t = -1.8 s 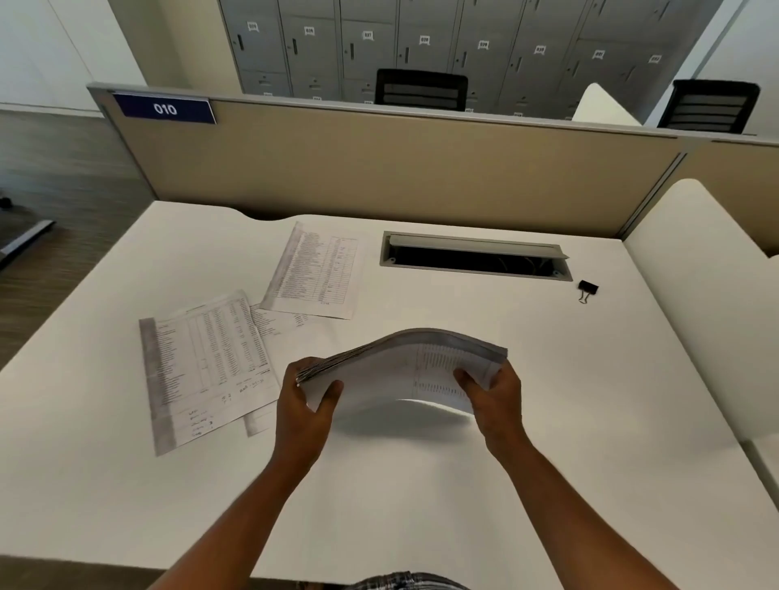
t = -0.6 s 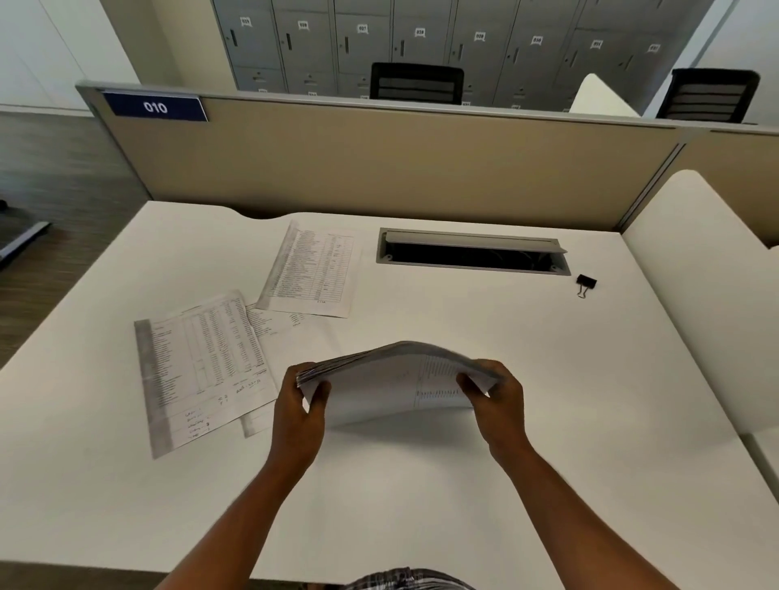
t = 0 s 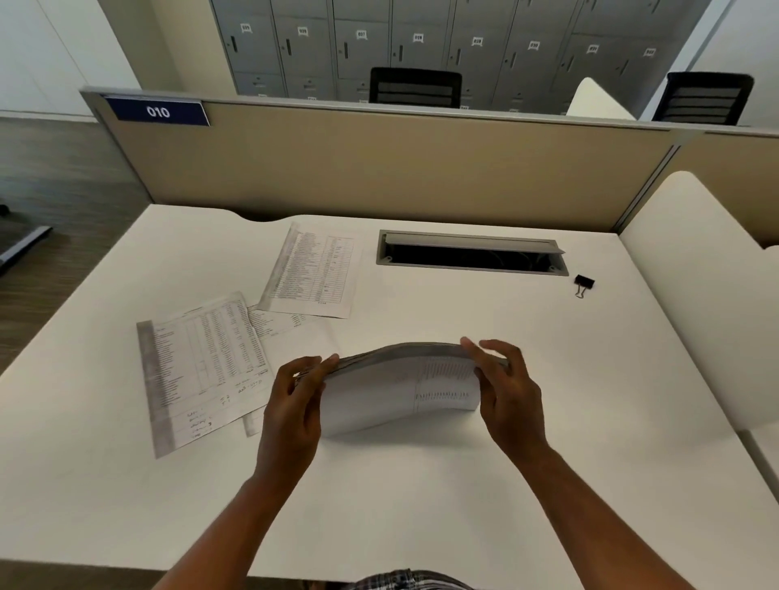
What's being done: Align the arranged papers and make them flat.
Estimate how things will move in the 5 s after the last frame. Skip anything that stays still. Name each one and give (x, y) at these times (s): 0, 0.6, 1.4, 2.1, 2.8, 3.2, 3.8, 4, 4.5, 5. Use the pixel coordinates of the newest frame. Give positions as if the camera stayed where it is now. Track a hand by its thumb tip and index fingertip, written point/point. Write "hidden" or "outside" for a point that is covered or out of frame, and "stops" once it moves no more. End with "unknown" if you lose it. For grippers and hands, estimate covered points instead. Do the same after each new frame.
thick stack of printed papers: (399, 383) (400, 386) (394, 383) (410, 368) (403, 357) (397, 358) (401, 355) (397, 360) (395, 353) (396, 362)
left hand: (317, 385)/(329, 355) (309, 384)/(289, 343) (328, 383)/(308, 361) (325, 380)/(290, 367) (343, 349)/(344, 330) (340, 351)/(336, 337) (343, 367)/(341, 352) (342, 371)/(332, 358) (342, 364)/(338, 343) (348, 398)/(344, 382)
right hand: (484, 369)/(473, 336) (481, 373)/(506, 327) (474, 366)/(505, 345) (451, 377)/(454, 364) (442, 350)/(457, 332) (428, 361)/(450, 338) (431, 364)/(440, 359) (438, 369)/(456, 348) (429, 363)/(433, 350) (432, 391)/(433, 379)

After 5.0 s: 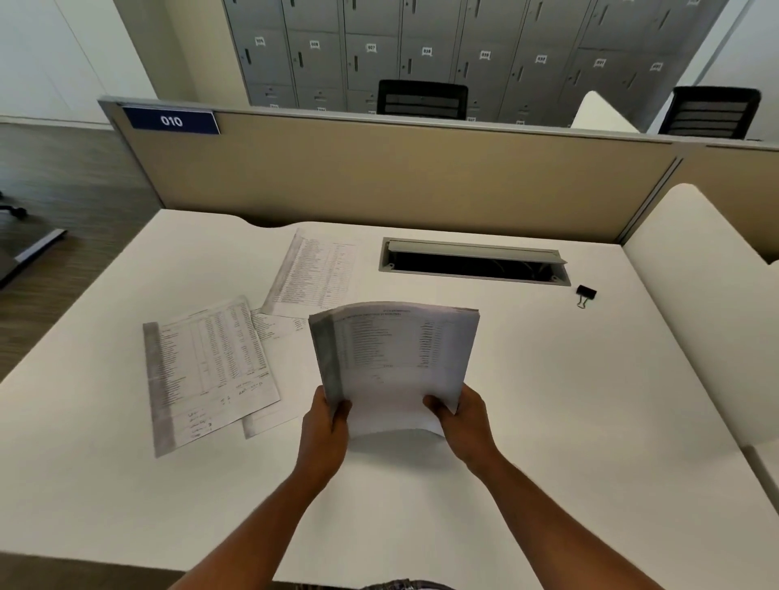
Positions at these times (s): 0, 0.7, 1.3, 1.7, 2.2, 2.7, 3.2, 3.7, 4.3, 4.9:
thick stack of printed papers: (393, 367) (392, 378) (377, 388) (379, 388) (382, 388) (393, 396) (414, 394) (368, 399) (346, 426) (373, 368)
printed table sheet with grey margin: (209, 372) (209, 372) (198, 363) (214, 357) (245, 347) (268, 361) (275, 398) (278, 422) (275, 422) hidden
white sheet with handwritten notes: (290, 364) (290, 364) (290, 364) (290, 364) (300, 349) (315, 362) hidden hidden hidden hidden
left hand: (345, 402)/(342, 386) (323, 398)/(325, 403) (201, 398)/(145, 405) (200, 391)/(183, 385) (268, 387)/(222, 372) (258, 397)/(242, 392) (261, 424)/(248, 421) (276, 440)/(271, 421) (293, 429)/(293, 418) (322, 369)/(327, 354)
right hand: (429, 397)/(429, 385) (427, 397)/(430, 378) (402, 408)/(408, 390) (399, 412)/(409, 399) (399, 412)/(408, 404) (415, 418)/(423, 405) (436, 422)/(437, 409) (397, 417)/(397, 401) (377, 433)/(382, 415) (399, 375)/(409, 357)

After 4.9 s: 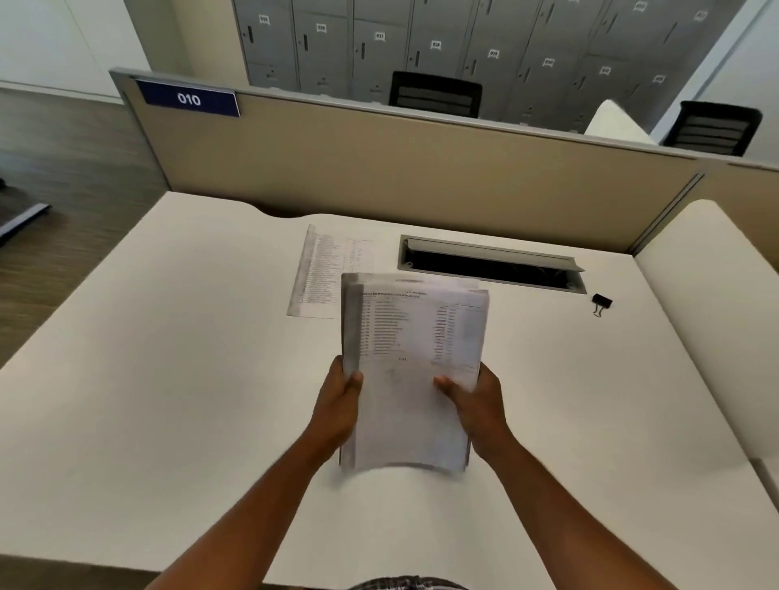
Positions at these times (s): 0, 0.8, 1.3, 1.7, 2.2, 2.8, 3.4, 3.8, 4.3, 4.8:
thick stack of printed papers: (410, 371) (417, 349) (415, 349) (421, 356) (429, 324) (413, 341) (404, 374) (405, 380) (408, 349) (439, 347)
left hand: (359, 370)/(363, 356) (357, 330)/(355, 316) (353, 339)/(354, 336) (366, 353)/(351, 338) (363, 365)/(360, 348) (335, 344)/(328, 324) (336, 369)/(325, 354) (336, 392)/(329, 370) (346, 374)/(345, 362) (347, 369)/(307, 350)
right hand: (436, 379)/(445, 362) (447, 341)/(477, 326) (460, 356)/(474, 340) (459, 366)/(461, 352) (457, 364)/(469, 343) (471, 357)/(478, 354) (461, 383)/(473, 367) (461, 403)/(468, 385) (460, 380)/(479, 380) (458, 365)/(467, 350)

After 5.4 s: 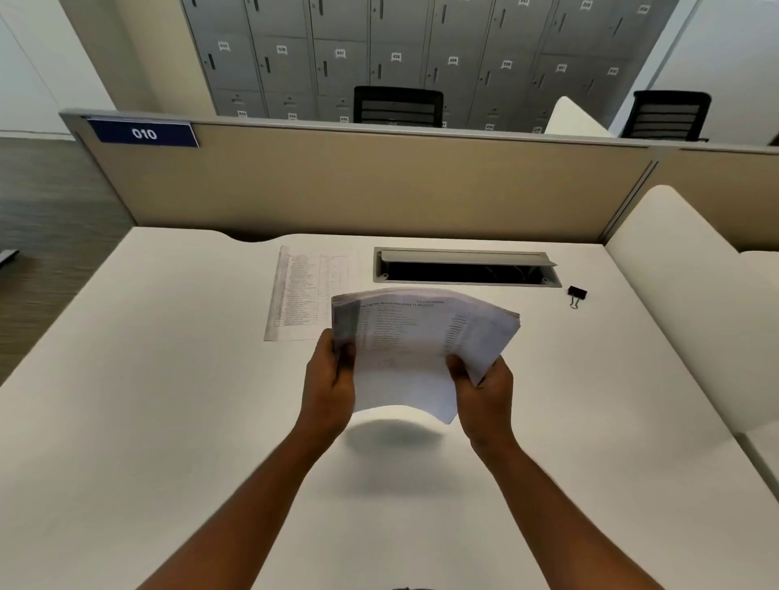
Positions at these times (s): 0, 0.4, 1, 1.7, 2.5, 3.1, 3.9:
thick stack of printed papers: (415, 350) (410, 370) (406, 367) (401, 340) (409, 339) (447, 377) (403, 356)
printed list sheet: (312, 290) (312, 290) (312, 290) (312, 290) (314, 292) (368, 347) (405, 358)
left hand: (350, 348)/(356, 333) (353, 364)/(352, 338) (345, 394)/(348, 391) (312, 323)/(315, 336) (290, 311)/(274, 309) (330, 365)/(325, 356) (348, 389)/(346, 352)
right hand: (450, 359)/(457, 348) (443, 369)/(455, 354) (435, 399)/(439, 381) (428, 361)/(435, 346) (432, 356)/(438, 342) (450, 392)/(455, 374) (442, 374)/(444, 355)

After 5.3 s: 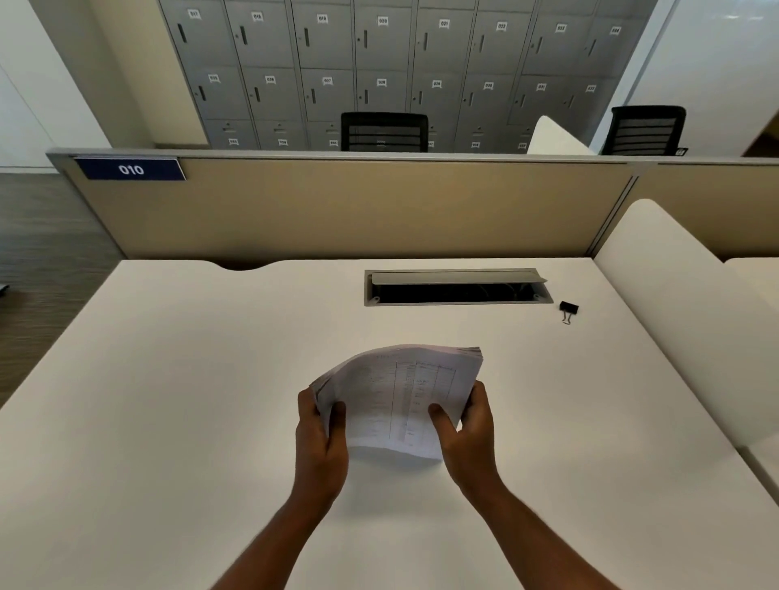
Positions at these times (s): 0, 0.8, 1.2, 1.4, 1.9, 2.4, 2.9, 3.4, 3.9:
thick stack of printed papers: (393, 398) (416, 375) (405, 383) (387, 397) (399, 394) (395, 407) stops
printed list sheet: (393, 400) (416, 375) (405, 383) (386, 397) (399, 398) (395, 409) stops
left hand: (341, 401)/(335, 381) (343, 429)/(298, 423) (335, 414)/(333, 392) (309, 413)/(309, 393) (324, 423)/(315, 408) (317, 425)/(308, 408) (318, 423)/(306, 403) stops
right hand: (432, 406)/(448, 383) (439, 396)/(451, 382) (451, 404)/(459, 374) (474, 395)/(475, 372) (453, 413)/(468, 390) (461, 412)/(479, 384) (477, 410)/(455, 370) (469, 407)/(454, 369) (452, 420)/(474, 378)

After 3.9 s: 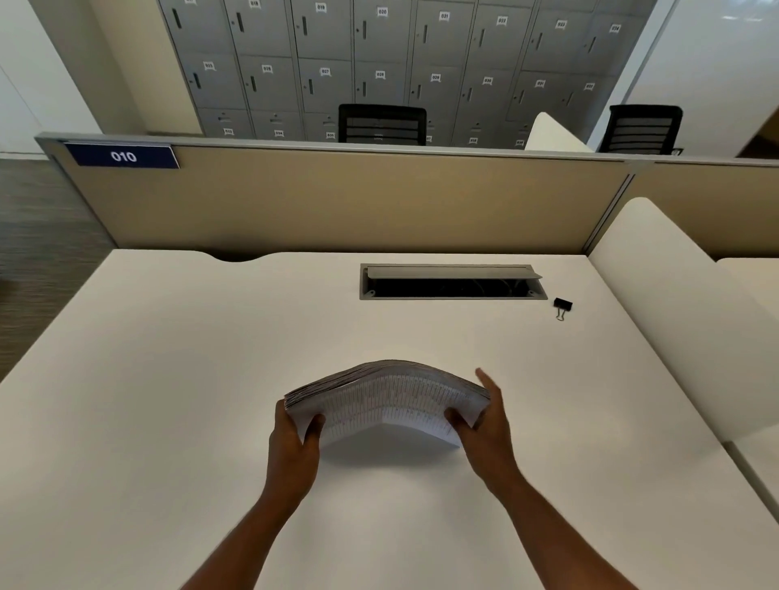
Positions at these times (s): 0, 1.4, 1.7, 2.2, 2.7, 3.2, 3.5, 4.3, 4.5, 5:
thick stack of printed papers: (387, 395) (400, 376) (403, 392) (404, 390) (403, 384) (404, 394) (404, 389) stops
printed list sheet: (387, 399) (400, 376) (403, 392) (404, 392) (403, 387) (404, 396) (404, 391) stops
left hand: (317, 415)/(306, 394) (348, 431)/(320, 412) (351, 370)/(326, 342) (343, 384)/(346, 373) (345, 383)/(351, 367) (348, 404)/(353, 385) (353, 395)/(347, 382) (349, 394)/(348, 379) (345, 377)/(347, 363) (344, 390)/(350, 377)
right hand: (446, 412)/(470, 371) (439, 381)/(446, 370) (444, 387)/(448, 374) (436, 386)/(461, 363) (437, 389)/(447, 374) (433, 419)/(439, 403) (430, 413)/(442, 393) (433, 412)/(444, 394) (439, 390)/(455, 372) (439, 392)/(448, 380)

